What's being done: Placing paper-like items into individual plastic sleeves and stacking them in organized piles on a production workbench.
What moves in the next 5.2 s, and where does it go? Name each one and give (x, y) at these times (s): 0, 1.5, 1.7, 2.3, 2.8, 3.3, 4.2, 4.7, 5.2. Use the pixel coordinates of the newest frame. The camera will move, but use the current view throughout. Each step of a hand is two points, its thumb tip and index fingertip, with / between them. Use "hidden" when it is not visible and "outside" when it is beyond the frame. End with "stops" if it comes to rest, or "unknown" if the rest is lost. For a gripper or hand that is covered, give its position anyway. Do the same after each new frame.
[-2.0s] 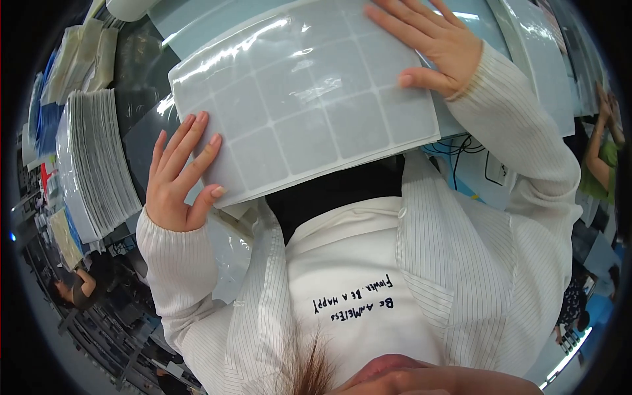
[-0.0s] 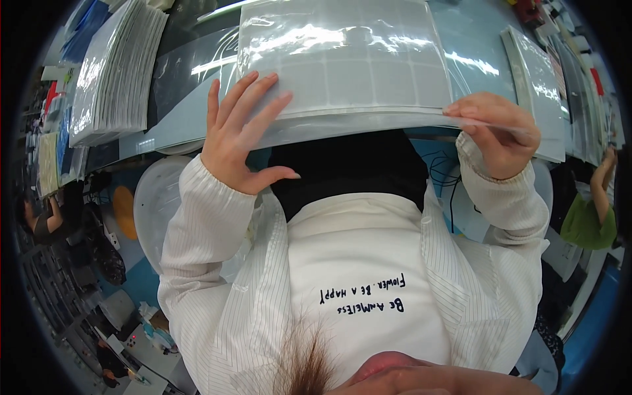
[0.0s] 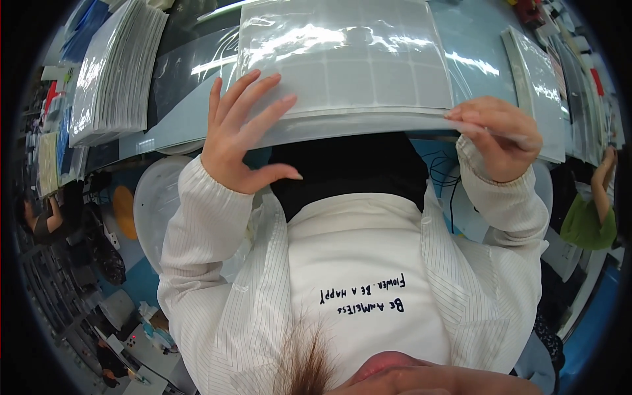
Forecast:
translucent plastic sheet: (360, 122) (371, 83) (371, 84) (370, 86) (364, 85) (365, 81) (376, 78) (372, 68) (372, 68)
left hand: (273, 148)/(293, 102) (279, 94)/(289, 81) (280, 94)/(288, 80) (278, 91)/(285, 79) (276, 92)/(285, 78) (281, 89)/(279, 77) (259, 64)/(258, 51) (200, 53)/(209, 27) (341, 101)/(348, 45)
right hand: (462, 128)/(465, 114) (464, 73)/(458, 73) (466, 74)/(462, 74) (465, 74)/(463, 72) (458, 70)/(454, 63) (447, 72)/(451, 60) (466, 58)/(475, 4) (416, 107)/(418, 28) (411, 114)/(411, 33)

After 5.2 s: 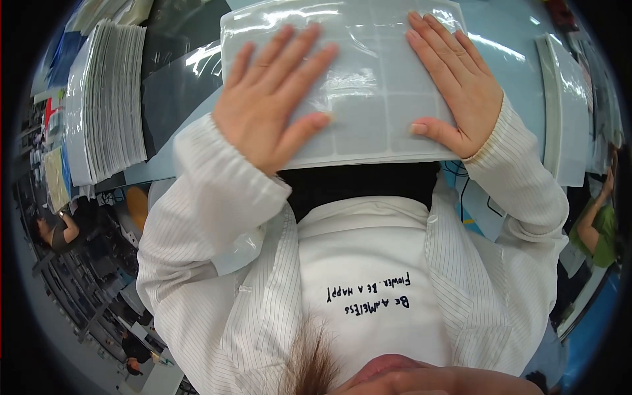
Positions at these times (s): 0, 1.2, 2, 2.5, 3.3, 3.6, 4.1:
clear plastic film: hidden hidden (513, 99) (550, 78) (382, 73) (375, 77) (374, 78)
left hand: (327, 120)/(333, 52) outside (509, 70)/(497, 44) (538, 32)/(550, 42) (312, 11)/(344, 15) (301, 13)/(336, 17) (277, 10)/(327, 23)
right hand: (406, 129)/(410, 31) (521, 135)/(533, 135) (509, 135)/(529, 127) (512, 178)/(543, 100) (355, 138)/(367, 94) (348, 138)/(360, 97) (317, 182)/(346, 116)

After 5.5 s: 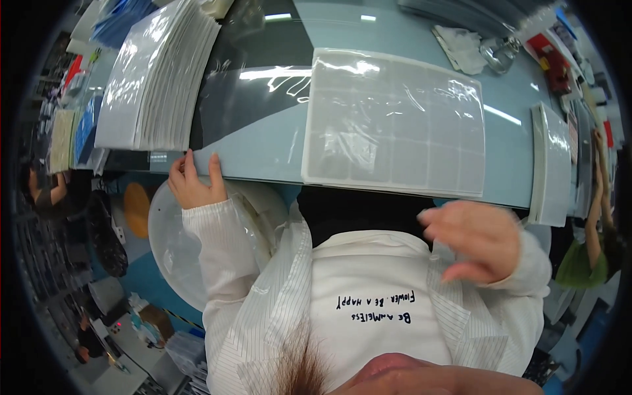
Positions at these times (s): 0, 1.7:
left hand: (214, 156)/(195, 151) (397, 161)/(410, 144)
right hand: (440, 281)/(430, 227) (421, 49)/(400, 42)

